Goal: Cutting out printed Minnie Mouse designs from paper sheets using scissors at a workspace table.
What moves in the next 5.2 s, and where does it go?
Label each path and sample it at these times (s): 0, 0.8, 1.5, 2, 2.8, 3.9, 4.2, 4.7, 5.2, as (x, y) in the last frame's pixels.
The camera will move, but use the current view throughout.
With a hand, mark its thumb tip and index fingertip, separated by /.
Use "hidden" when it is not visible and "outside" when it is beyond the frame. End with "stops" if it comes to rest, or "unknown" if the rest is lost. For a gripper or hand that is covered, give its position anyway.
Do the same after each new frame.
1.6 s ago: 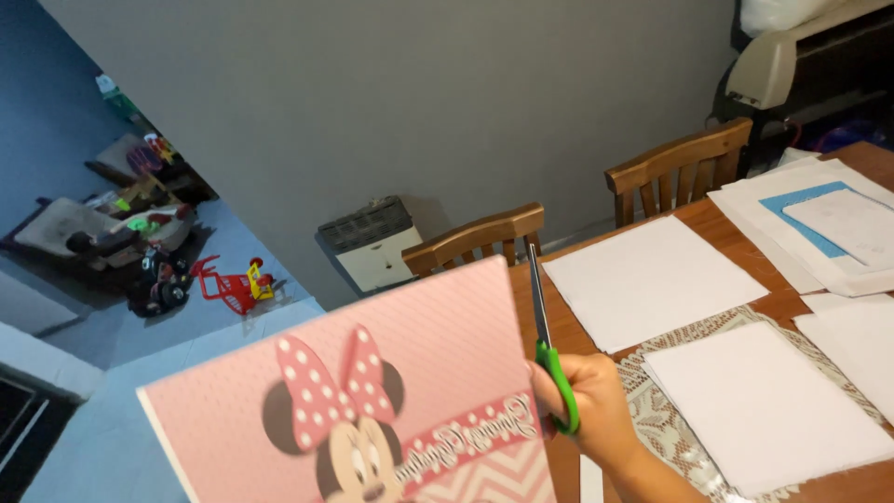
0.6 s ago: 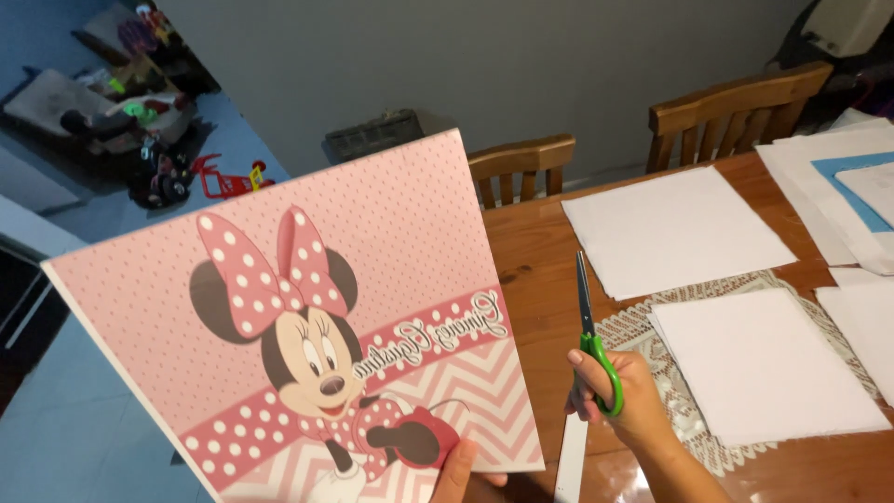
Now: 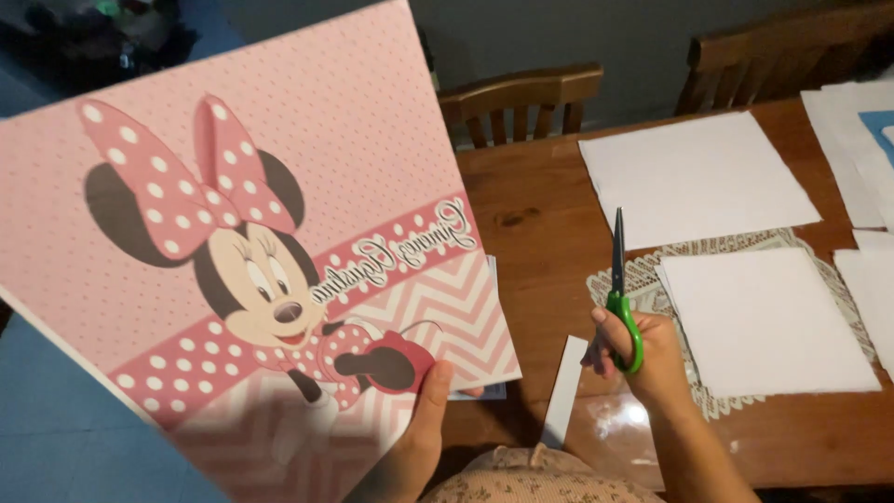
pink Minnie Mouse printed sheet: (272, 293) (401, 261) (418, 231) (495, 285) (430, 243) (302, 210) stops
green-handled scissors: (619, 298) (637, 341) (616, 312) (663, 177) (595, 282) (521, 327) stops
left hand: (438, 358)/(443, 348) (444, 314)/(452, 319) (458, 295)/(465, 305) (456, 369)/(458, 333) (445, 332)/(426, 304) (299, 312)/(280, 312) (299, 311)/(285, 321) (297, 311)/(280, 308) (296, 311)/(284, 310)
right hand: (592, 313)/(605, 365) (616, 352)/(633, 392) (584, 331)/(584, 360) (612, 234)/(609, 203) (521, 293)/(574, 332) (502, 371)/(520, 369) (498, 371)/(518, 368) stops

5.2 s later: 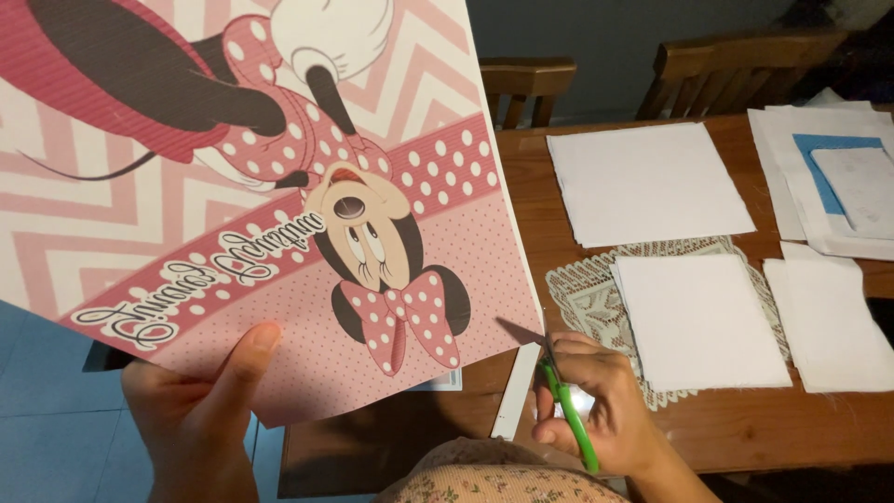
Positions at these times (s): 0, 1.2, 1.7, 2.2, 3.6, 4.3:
pink Minnie Mouse printed sheet: (296, 189) (286, 190) (285, 245) (286, 238) (345, 260) (373, 238)
green-handled scissors: (555, 380) (557, 357) (555, 363) (549, 345) (536, 294) (550, 298)
left hand: (269, 322)/(248, 316) (279, 331)/(255, 318) (228, 303)/(208, 309) (253, 384)/(251, 380) (321, 354)/(309, 339) (348, 339)/(342, 324)
right hand: (534, 435)/(542, 420) (533, 405)/(569, 419) (523, 385)/(576, 407) (534, 367)/(571, 398) (508, 330)/(532, 348) (526, 336)/(567, 358)

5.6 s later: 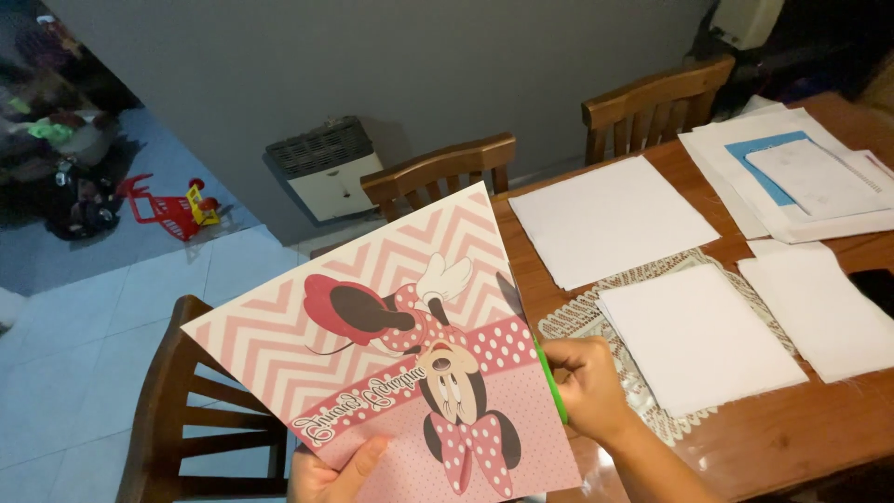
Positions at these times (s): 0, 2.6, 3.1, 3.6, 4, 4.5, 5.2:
pink Minnie Mouse printed sheet: (408, 356) hidden (464, 392) (464, 372) (481, 441) (501, 390) (475, 348)
green-handled scissors: (536, 344) (565, 321) (582, 310) (630, 326) (548, 409) (579, 365) (562, 312)
right hand: (509, 378)/(517, 386) (533, 351)/(550, 368) (554, 339)/(546, 341) (554, 342)/(585, 295) (536, 456)/(526, 402) (568, 373)/(578, 356) (523, 341)/(534, 320)

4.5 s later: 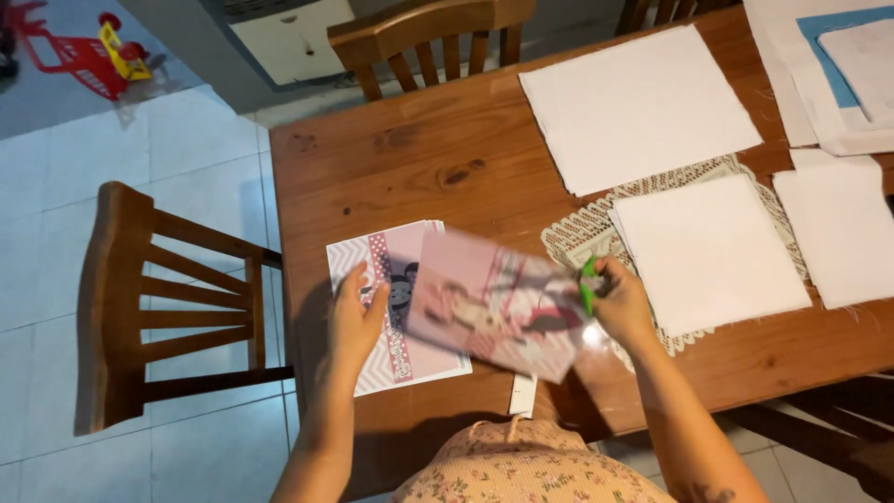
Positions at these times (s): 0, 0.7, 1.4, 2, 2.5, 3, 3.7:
pink Minnie Mouse printed sheet: (496, 307) (472, 266) (226, 334) (100, 461) (131, 387) (261, 294) (376, 334)
green-handled scissors: (584, 286) (581, 234) (543, 290) (373, 326) (505, 325) (525, 374) (538, 352)
wide white paper strip: (524, 393) (524, 393) (524, 393) (524, 393) (524, 393) (560, 478) hidden
thin white paper offcut: hidden (337, 372) (337, 372) (332, 372) (478, 318) (489, 372) hidden
left hand: (387, 287)/(364, 266) (424, 314)/(449, 304) (279, 364)/(269, 375) (164, 476)/(116, 456) (180, 413)/(150, 392) (289, 341)/(267, 306) (403, 390)/(377, 351)
right hand: (571, 294)/(584, 277) (531, 264)/(546, 241) (547, 301)/(556, 285) (397, 320)/(381, 310) (512, 328)/(534, 328) (529, 380)/(537, 365) (533, 365)/(546, 349)

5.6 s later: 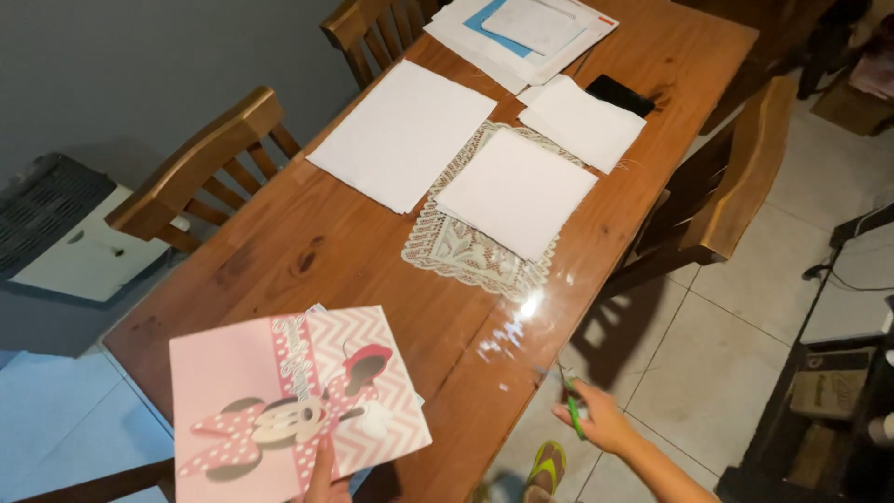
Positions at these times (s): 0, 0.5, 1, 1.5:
pink Minnie Mouse printed sheet: hidden (387, 352) (256, 324) (186, 337)
green-handled scissors: (568, 391) (533, 332) (540, 426) (543, 443)
right hand: (553, 406)/(559, 391) (490, 354)/(504, 349) (521, 466)/(531, 430) outside/(539, 476)

